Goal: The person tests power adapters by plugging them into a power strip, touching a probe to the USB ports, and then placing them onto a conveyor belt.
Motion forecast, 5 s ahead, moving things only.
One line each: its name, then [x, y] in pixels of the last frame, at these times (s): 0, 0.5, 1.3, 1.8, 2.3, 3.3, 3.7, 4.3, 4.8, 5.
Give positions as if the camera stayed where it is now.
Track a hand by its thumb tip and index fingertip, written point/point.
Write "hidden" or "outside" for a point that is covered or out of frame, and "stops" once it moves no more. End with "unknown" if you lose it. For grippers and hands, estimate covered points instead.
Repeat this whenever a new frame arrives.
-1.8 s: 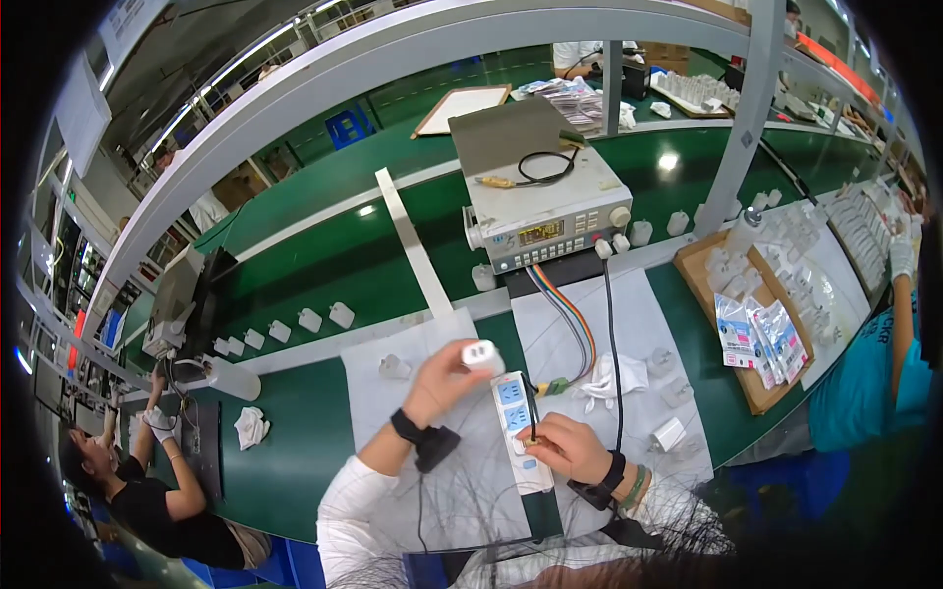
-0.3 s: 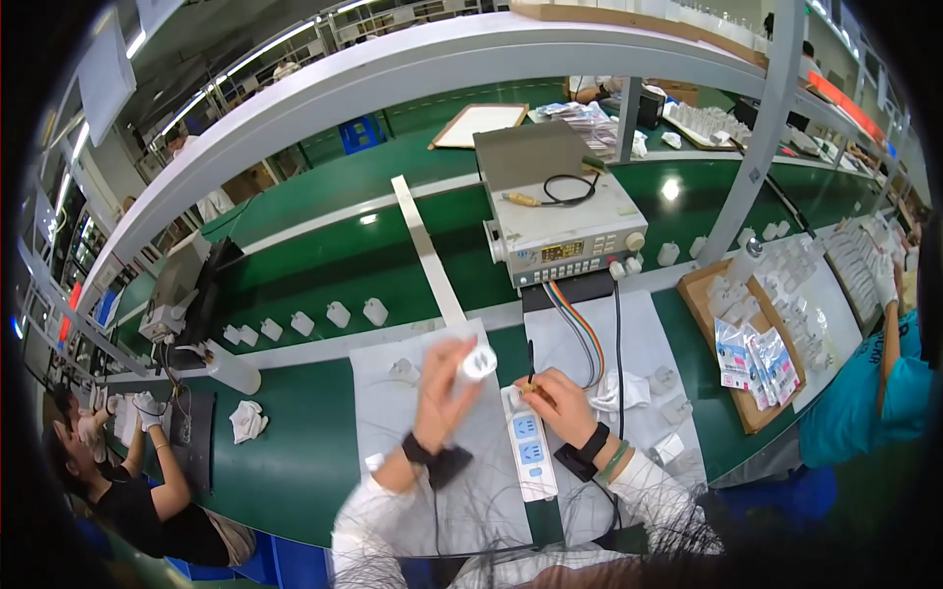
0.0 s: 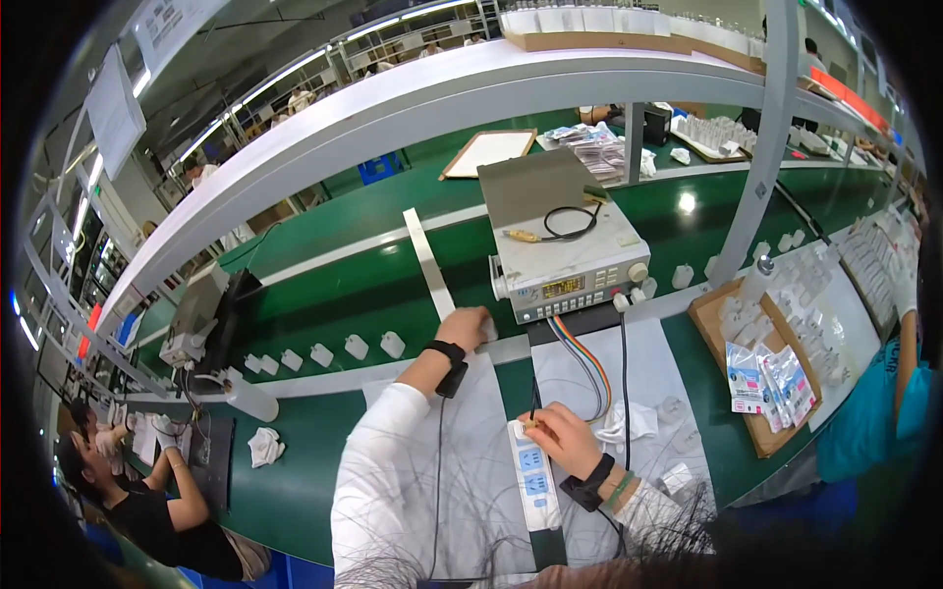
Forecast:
test probe with black cable: [530, 424] [527, 424] [536, 416] [554, 422] [552, 476] [548, 481] [548, 475] [550, 477] [544, 411] [541, 417]
white USB power adapter: [520, 430] [520, 430] [520, 430] [529, 424] [509, 409] [510, 317] [510, 317] [510, 317] hidden hidden
white USB power adapter: [488, 328] [508, 332] [508, 332] [508, 332] hidden hidden hidden hidden hidden hidden
white USB power adapter: [392, 343] [459, 409] [544, 479] [537, 480] [537, 480] [537, 480] [537, 480] [537, 480] [551, 479] [526, 458]
white USB power adapter: [357, 346] [357, 346] [357, 346] [357, 346] [357, 346] [420, 325] [519, 404] [527, 427] stops
left hand: [484, 330]/[489, 310] [397, 338]/[394, 337] [544, 491]/[549, 461] [534, 440]/[532, 412] [521, 424]/[519, 392] [414, 330]/[416, 323] [525, 422]/[522, 394] [539, 484]/[542, 452] [547, 491]/[555, 466] [529, 476]/[535, 446]
right hand: [530, 431]/[532, 417] [526, 433]/[526, 420] [533, 426]/[533, 408] [548, 437]/[547, 425] [550, 484]/[546, 469] [545, 491]/[539, 474] [546, 486]/[539, 469] [551, 481]/[547, 468] [542, 422]/[538, 410] [538, 425]/[534, 412]

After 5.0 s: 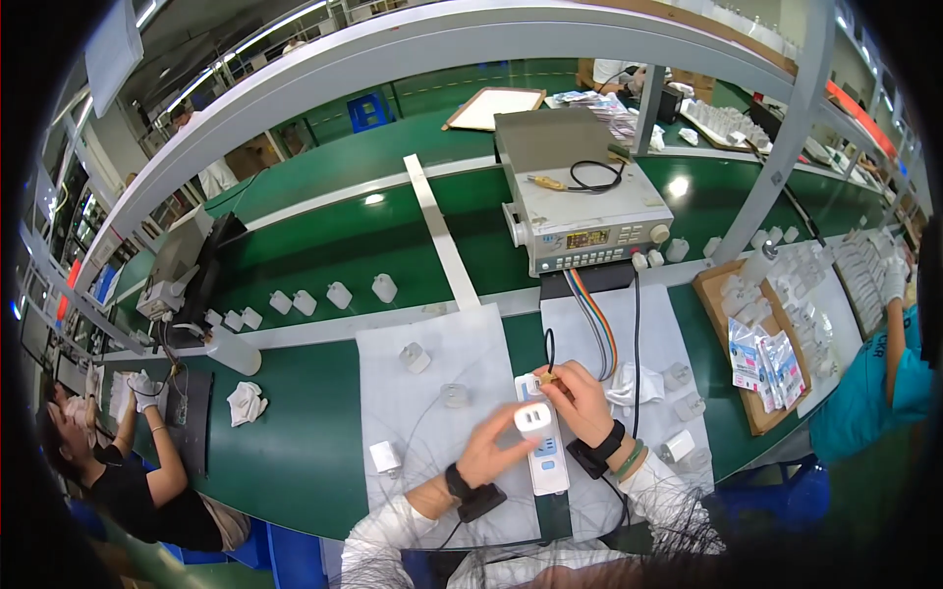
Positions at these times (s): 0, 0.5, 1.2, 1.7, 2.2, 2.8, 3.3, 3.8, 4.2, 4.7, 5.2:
test probe with black cable: [547, 377] [546, 380] [542, 381] [538, 379] [556, 376] [557, 439] [551, 446] [553, 440] [549, 435] [552, 434] [549, 368]
white USB power adapter: [532, 420] [463, 363] stops
white USB power adapter: [529, 387] [529, 387] [529, 387] [529, 387] [539, 385] [527, 342] [495, 281] [525, 282] [525, 282] [525, 282] hidden
white USB power adapter: [385, 289] [385, 289] [480, 342] [560, 444] stops
white USB power adapter: [339, 294] [339, 294] [339, 294] [339, 294] [339, 294] [339, 294] [339, 294] [418, 271] [535, 369] [533, 386] [533, 386]
left hand: [531, 439]/[539, 408] [451, 343]/[458, 323] [472, 363]/[473, 331] [547, 457]/[549, 428] [536, 402]/[535, 372] [522, 365]/[516, 329] [473, 284]/[475, 278] [411, 278]/[412, 265] [530, 381]/[522, 354] [533, 440]/[532, 402] [547, 454]/[554, 426]
right hand: [543, 386]/[539, 372] [542, 391]/[539, 375] [544, 394]/[539, 378] [536, 388]/[537, 368] [551, 390]/[552, 375] [554, 449]/[550, 433] [550, 456]/[543, 437] [551, 452]/[546, 435] [549, 445]/[543, 428] [552, 444]/[548, 430] [547, 382]/[540, 368]

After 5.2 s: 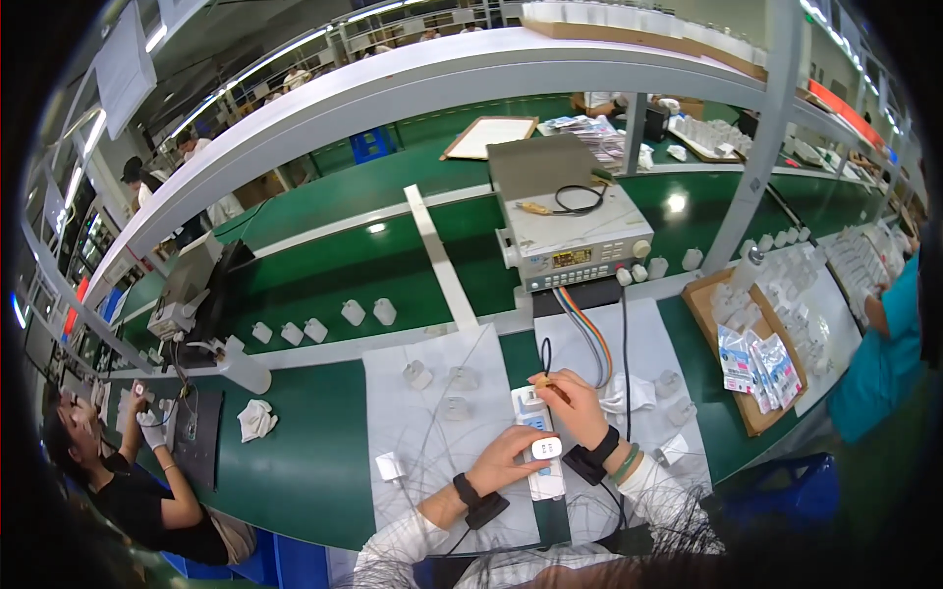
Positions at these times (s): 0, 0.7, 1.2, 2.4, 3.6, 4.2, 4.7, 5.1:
test probe with black cable: [544, 380] [537, 394] [538, 392] [565, 402] [554, 453] [550, 444] stops
white USB power adapter: [547, 448] [491, 296] [514, 292] [514, 292] hidden hidden hidden hidden
white USB power adapter: [526, 398] [526, 398] [526, 398] [531, 393] [515, 290] stops
white USB power adapter: [385, 311] [385, 311] [440, 289] [547, 448] stops
white USB power adapter: [354, 312] [354, 312] [354, 312] [354, 312] hidden [518, 367] [537, 395] [531, 396]
left hand: [545, 463]/[552, 436] [475, 304]/[479, 290] [414, 308]/[418, 294] [528, 413]/[525, 385] [424, 293]/[422, 293] [512, 385]/[508, 354] [529, 414]/[526, 381] [540, 465]/[541, 436]
right hand: [542, 393]/[536, 381] [535, 403]/[532, 389] [536, 402]/[533, 388] [557, 415]/[554, 401] [545, 465]/[542, 450] [547, 455]/[543, 439] stops

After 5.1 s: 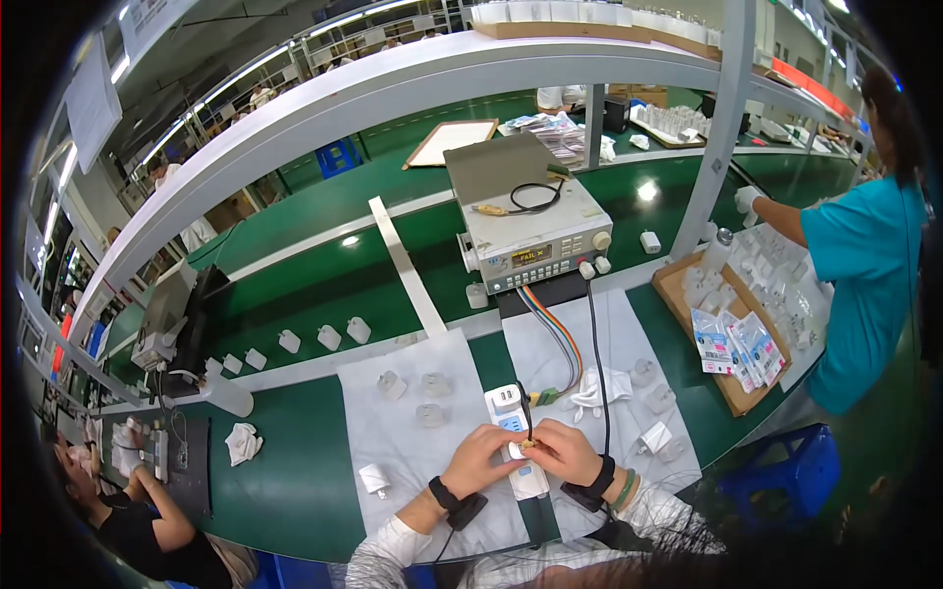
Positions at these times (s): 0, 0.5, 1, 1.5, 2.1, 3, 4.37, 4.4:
test probe with black cable: [528, 442] [525, 384] [516, 388] [510, 391] [508, 387] [502, 391] [527, 455] [529, 455]
white USB power adapter: [517, 449] [526, 448] [410, 388] hidden hidden [398, 412] stops
white USB power adapter: [504, 398] [504, 398] [504, 398] [504, 398] [504, 398] [504, 398] [472, 294] [482, 296]
white USB power adapter: [358, 330] [358, 330] [358, 330] [388, 311] [423, 366] [523, 450] stops
left hand: [522, 464]/[520, 436] [526, 464]/[528, 438] [416, 410]/[408, 378] [390, 344]/[390, 332] [427, 391]/[420, 356] [506, 448]/[503, 420] [460, 311]/[453, 297] [454, 311]/[448, 298]
right hand: [527, 451]/[525, 437] [523, 393]/[517, 385] [513, 399]/[512, 386] [510, 400]/[507, 387] [506, 399]/[507, 383] [503, 401]/[502, 385] [525, 463]/[520, 446] [526, 464]/[521, 447]

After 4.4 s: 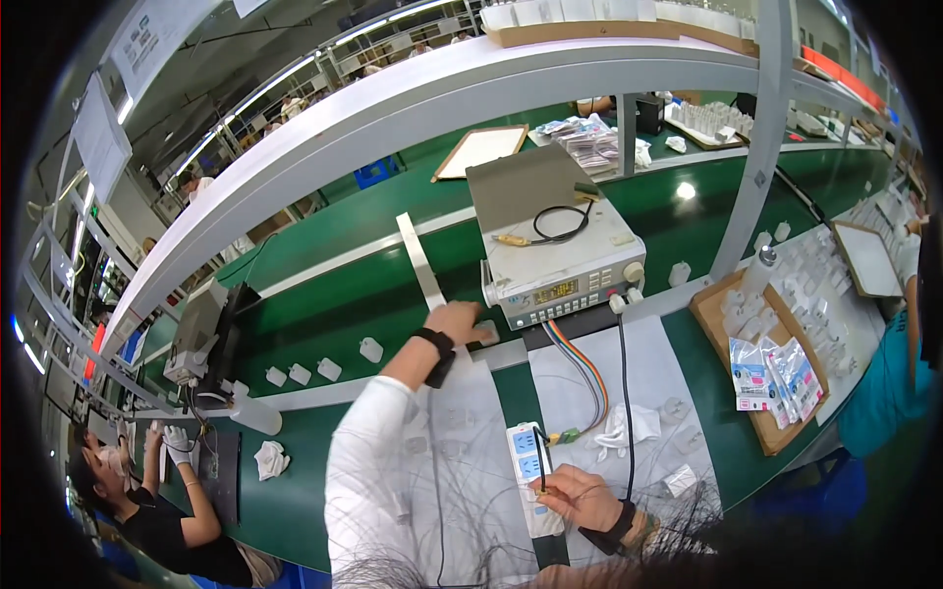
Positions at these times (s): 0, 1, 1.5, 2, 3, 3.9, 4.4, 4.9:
test probe with black cable: [542, 492] [541, 482] [540, 483] [531, 420] [516, 435] [517, 426] [541, 428] [543, 485]
white USB power adapter: [533, 496] [533, 496] [521, 497] [530, 493] [490, 337] [490, 337] [490, 337] hidden
white USB power adapter: [371, 349] [514, 426] [511, 441] [511, 441] [511, 441] [511, 441] [519, 435] [490, 415]
white USB power adapter: [329, 370] [329, 370] [329, 370] [329, 370] hidden [532, 490] stops
left hand: [475, 337]/[468, 322] [524, 440]/[520, 411] [523, 488]/[518, 448] [538, 499]/[546, 470] [403, 340]/[402, 336] [534, 498]/[533, 471] [527, 451]/[521, 421] [510, 428]/[505, 395]
right hand: [538, 501]/[534, 484] [539, 493]/[532, 477] [541, 491]/[533, 477] [530, 432]/[525, 420] [515, 445]/[513, 427] [523, 435]/[520, 417] [534, 445]/[533, 429] [540, 495]/[536, 478]

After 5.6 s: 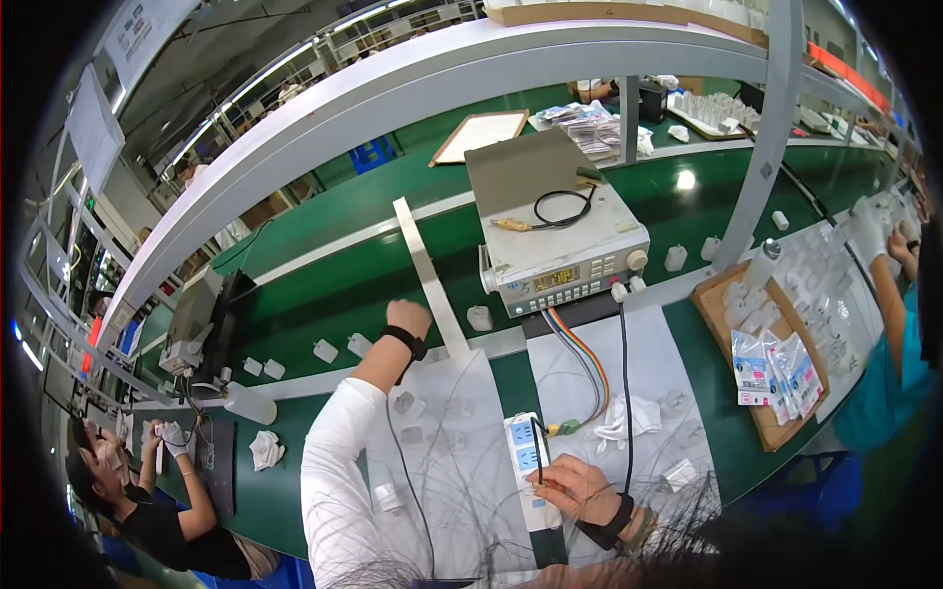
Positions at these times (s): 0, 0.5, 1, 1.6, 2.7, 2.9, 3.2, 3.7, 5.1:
test probe with black cable: [539, 484] [542, 475] [541, 474] [554, 427] [528, 424] [522, 426] [528, 416] [524, 414] [536, 482]
white USB power adapter: [401, 347] [446, 345] [522, 424] [515, 430] [515, 430] [515, 430] [515, 430] [515, 430] [476, 320]
white USB power adapter: [359, 345] [359, 345] [359, 345] [359, 345] [399, 339] [403, 338] [453, 401] [538, 482] [525, 485]
left hand: [422, 322]/[421, 324] [455, 365]/[449, 337] [524, 436]/[517, 407] [545, 490]/[551, 461] [404, 344]/[408, 336] [396, 341]/[401, 329] [458, 417]/[454, 376] [532, 488]/[538, 457] [469, 318]/[474, 301]
right hand: [536, 495]/[532, 476] [540, 487]/[535, 470] [538, 487]/[534, 469] [547, 447]/[541, 434] [529, 431]/[526, 415] [523, 434]/[521, 418] [528, 429]/[527, 412] [523, 427]/[523, 407] [535, 490]/[530, 474]

